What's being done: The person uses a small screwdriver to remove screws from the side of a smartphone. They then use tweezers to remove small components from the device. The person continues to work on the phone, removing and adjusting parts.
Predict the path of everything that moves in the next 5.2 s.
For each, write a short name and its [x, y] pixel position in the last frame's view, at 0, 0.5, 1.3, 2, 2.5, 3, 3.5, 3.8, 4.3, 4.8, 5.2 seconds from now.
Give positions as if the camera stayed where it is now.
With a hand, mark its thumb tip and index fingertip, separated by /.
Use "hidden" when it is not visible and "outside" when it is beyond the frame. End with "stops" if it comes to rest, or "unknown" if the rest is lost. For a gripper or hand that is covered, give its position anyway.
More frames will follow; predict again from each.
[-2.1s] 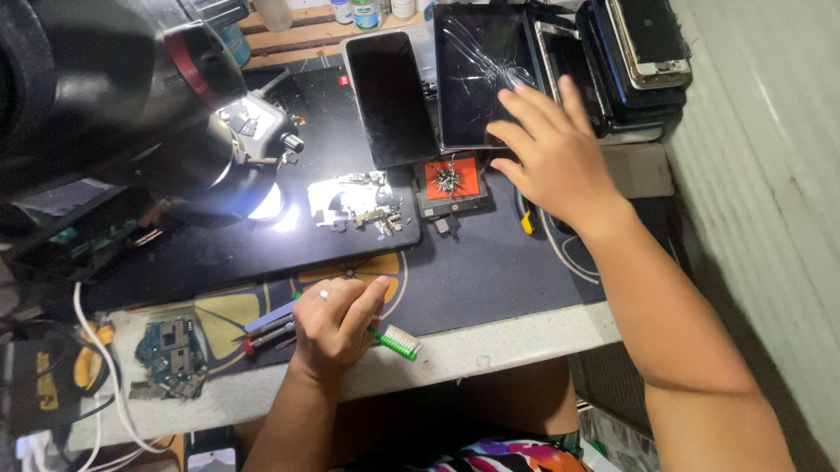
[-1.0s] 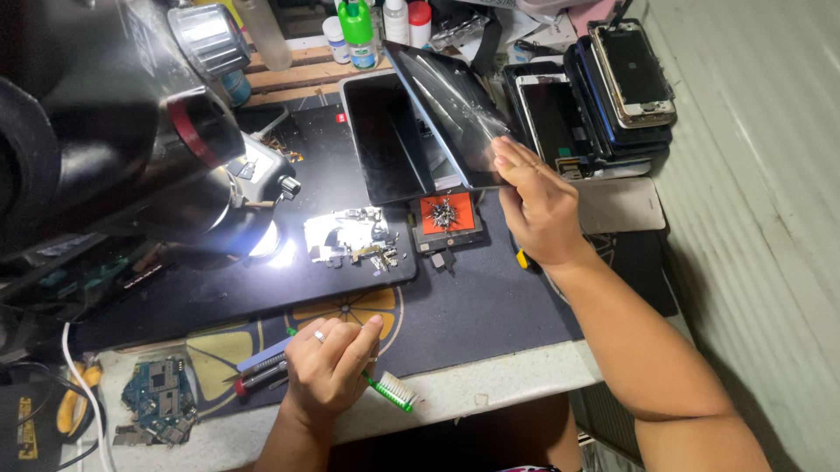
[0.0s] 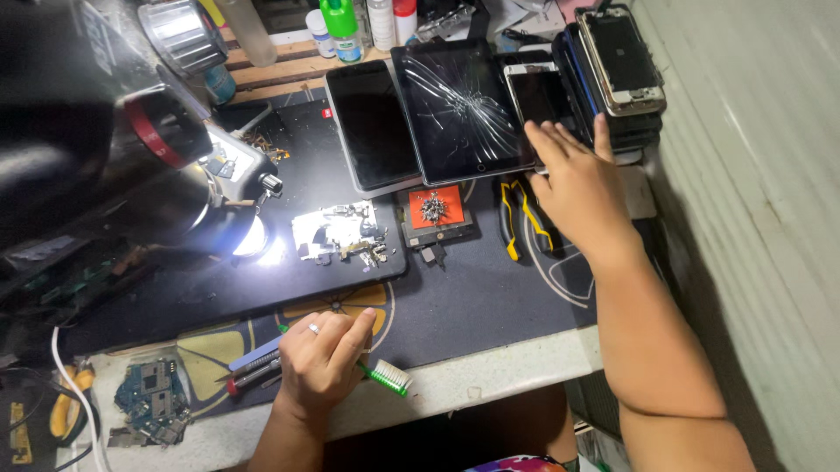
white smartphone screen assembly: [539, 102] [548, 75] [424, 316] [431, 311] [435, 308] [452, 299] [424, 319] [418, 319] stops
green toothbrush: [361, 367] [356, 375] [304, 216] [288, 227] stops
small red-capped screwdriver: [262, 374] [262, 374] [262, 374] [262, 374] [262, 374] [262, 374] [262, 374] [262, 374] [262, 374] [277, 329] [262, 345]
left hand: [367, 323]/[371, 309] [363, 327]/[366, 312] [292, 239]/[297, 231] [390, 336]/[387, 299] [384, 324]/[388, 306] [396, 329]/[396, 315] [266, 352]/[264, 341] [264, 383]/[264, 369] [267, 373]/[271, 353] [316, 356]/[315, 340] [310, 365]/[319, 339]
right hand: [535, 174]/[531, 125] [569, 136]/[572, 97] [487, 319]/[479, 308] [472, 318]/[463, 304] [469, 315]/[474, 294] [571, 272]/[573, 271] [472, 320]/[472, 311] stops

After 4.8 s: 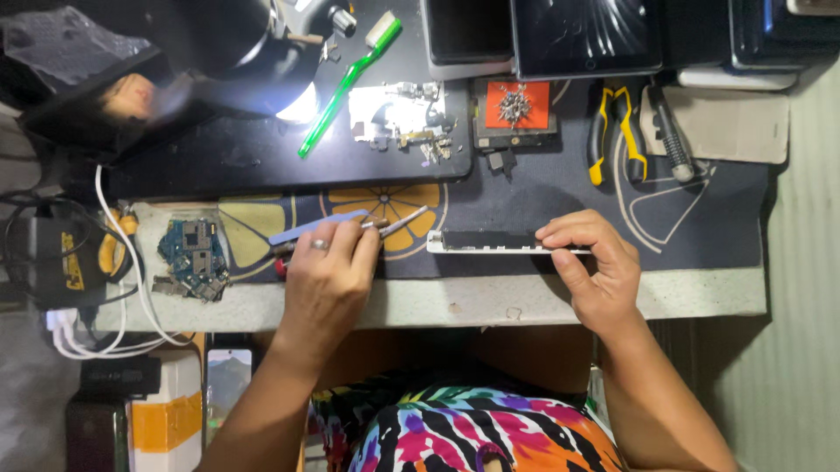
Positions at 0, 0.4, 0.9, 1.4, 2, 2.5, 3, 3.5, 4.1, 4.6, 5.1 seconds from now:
white smartphone screen assembly: [507, 243] [507, 240] [506, 240] [508, 242] [504, 237] [501, 237] [503, 231] [501, 232] [499, 271] [508, 241] [506, 218]
small red-capped screwdriver: [367, 231] [351, 248] [354, 258] [344, 256] [392, 243] [399, 265] [372, 270] [378, 286] [391, 314] [374, 274] [444, 185]
left hand: [370, 245]/[371, 227] [363, 252]/[375, 227] [370, 240]/[375, 232] [356, 269]/[361, 250] [394, 246]/[369, 216] [405, 273]/[394, 266] [361, 284]/[381, 268] [368, 298]/[385, 281] [392, 316]/[372, 300] [384, 277]/[316, 258] [474, 190]/[449, 153]
right hand: [554, 247]/[555, 242] [555, 243]/[555, 238] [554, 242]/[554, 237] [554, 241]/[554, 236] [553, 241]/[556, 230] [546, 236]/[551, 227] [544, 236]/[558, 223] [541, 233]/[557, 215] [544, 298]/[536, 283] [536, 250]/[546, 235] [534, 222]/[546, 206]

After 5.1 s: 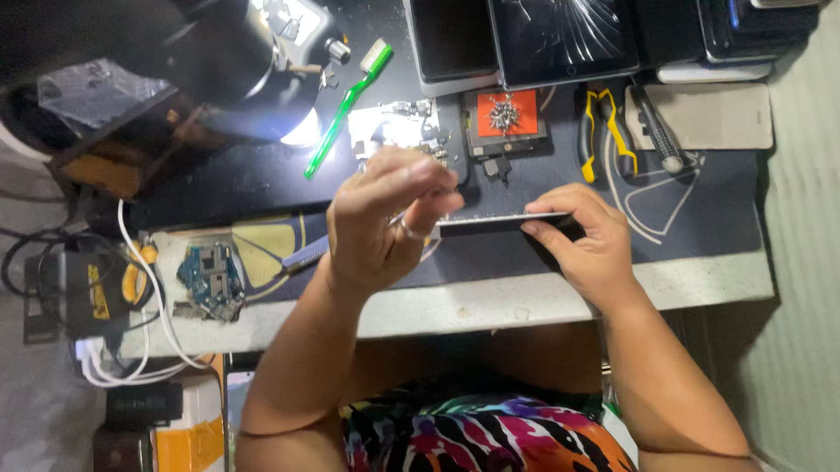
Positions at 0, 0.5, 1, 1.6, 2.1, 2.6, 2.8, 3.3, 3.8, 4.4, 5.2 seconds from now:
white smartphone screen assembly: [499, 224] [494, 226] [498, 227] [501, 234] [497, 210] [502, 210] [494, 216] [499, 218] [493, 247] [498, 244] [476, 244]
small red-capped screwdriver: [427, 194] [431, 200] [438, 244] [447, 298] hidden hidden hidden hidden hidden hidden hidden
left hand: [457, 198]/[428, 166] [446, 211]/[414, 178] [451, 212]/[421, 181] [462, 206]/[478, 186] [448, 356]/[455, 336] [362, 334]/[364, 333] [339, 324]/[346, 308] [338, 306]/[334, 298] [327, 265]/[324, 253] [448, 273]/[445, 241] [350, 460]/[355, 434]
right hand: [526, 226]/[534, 210] [521, 226]/[531, 210] [521, 227]/[530, 211] [522, 231]/[530, 222] [528, 218]/[543, 210] [524, 212]/[543, 202] [526, 225]/[540, 216] [524, 217]/[542, 212] [518, 242]/[530, 233] [520, 250]/[536, 234] [507, 254]/[518, 225]

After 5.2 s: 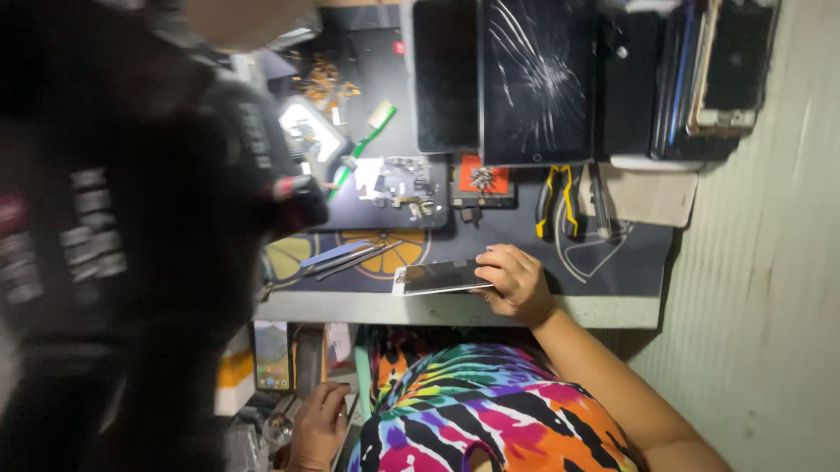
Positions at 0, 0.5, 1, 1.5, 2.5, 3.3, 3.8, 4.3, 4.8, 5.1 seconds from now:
white smartphone screen assembly: [446, 277] [440, 273] [447, 292] [443, 285] [456, 258] [455, 256] [459, 260] [459, 271] stops
small red-capped screwdriver: hidden hidden hidden hidden hidden hidden hidden [332, 387] [366, 345] [377, 330]
left hand: [342, 403]/[346, 388] [376, 394]/[377, 388] [380, 381]/[383, 374] [417, 337]/[418, 319] [425, 341]/[427, 327] [513, 243]/[511, 234] [503, 308]/[505, 300] [382, 357]/[392, 357] [393, 286]/[381, 296] [399, 273]/[383, 289]
right hand: [471, 286]/[482, 269] [466, 286]/[481, 276] [470, 287]/[487, 276] [468, 294]/[485, 283] [479, 262]/[493, 257] [483, 259]/[495, 252] [487, 268]/[496, 260] [487, 272]/[489, 273] [487, 268]/[494, 266] [452, 354]/[450, 358]

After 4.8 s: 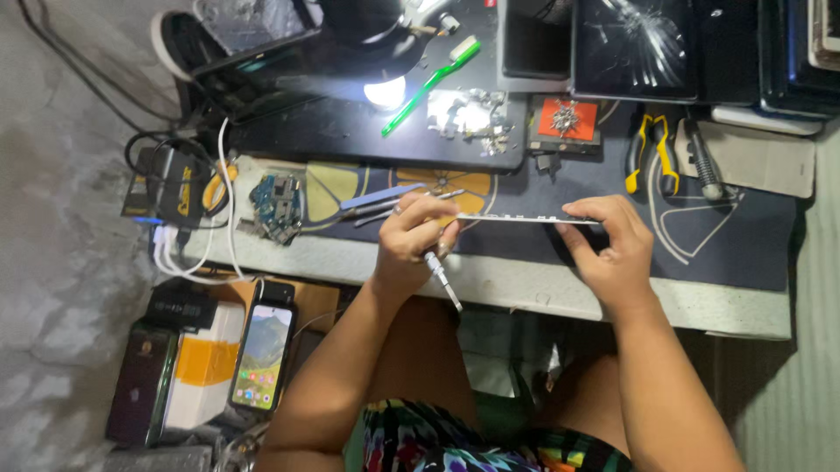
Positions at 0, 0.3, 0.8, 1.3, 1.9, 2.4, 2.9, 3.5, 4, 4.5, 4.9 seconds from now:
white smartphone screen assembly: [528, 219] [534, 207] [541, 177] [501, 235] [542, 204] [546, 202] [544, 204] [550, 202] stops
small red-capped screwdriver: [433, 264] [447, 249] [463, 235] [445, 276] [473, 255] [481, 244] [441, 241] [455, 177] [549, 87] [530, 122] [537, 118]
left hand: [459, 222]/[444, 233] [467, 210]/[447, 226] [474, 194]/[472, 177] [450, 248]/[446, 240] [477, 229]/[480, 215] [481, 218]/[478, 215] [476, 206]/[445, 218] [452, 183]/[446, 165] [533, 98]/[498, 32] [521, 136]/[528, 98] [525, 134]/[533, 99]
right hand: [561, 222]/[575, 206] [495, 366]/[496, 363] [541, 299]/[537, 289] [567, 277]/[558, 269] [554, 318]/[541, 309] [592, 220]/[643, 185] [586, 209]/[591, 198] [597, 206]/[607, 194] [589, 214]/[605, 202] stops

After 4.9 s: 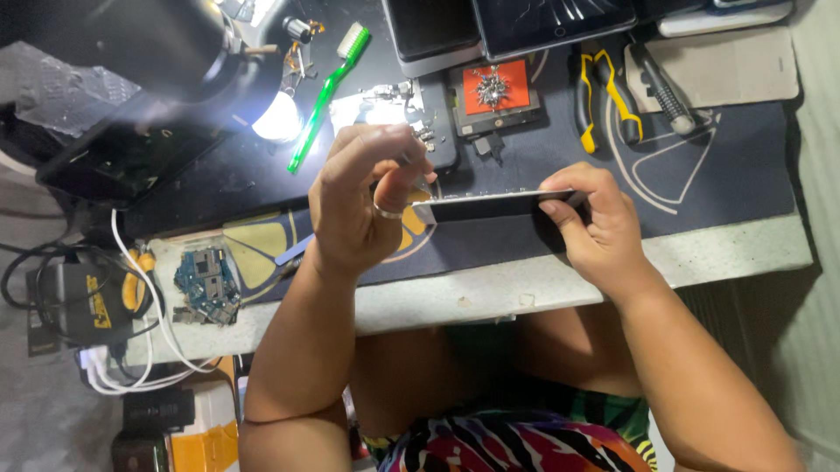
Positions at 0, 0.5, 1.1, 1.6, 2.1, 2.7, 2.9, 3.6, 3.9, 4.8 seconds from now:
white smartphone screen assembly: [499, 206] [497, 205] [496, 205] [498, 204] [496, 207] [499, 206] [501, 219] [496, 198] [497, 201] [480, 217]
small red-capped screwdriver: [407, 159] [401, 162] [402, 154] [401, 149] [418, 167] [445, 308] [453, 349] hidden hidden [357, 217]
left hand: [408, 172]/[396, 134] [398, 175]/[382, 134] [402, 167]/[383, 128] [411, 165]/[389, 124] [428, 180]/[418, 139] [428, 179]/[437, 152] [447, 190]/[471, 171] [498, 397]/[504, 387] [509, 394]/[514, 388] [377, 225]/[308, 208]
right hand: [544, 204]/[557, 187] [540, 203]/[553, 185] [540, 202]/[551, 185] [541, 201]/[552, 186] [540, 204]/[550, 189] [541, 208]/[551, 181] [535, 209]/[546, 186] [537, 203]/[551, 175] [537, 205]/[550, 178] [500, 217]/[483, 195]

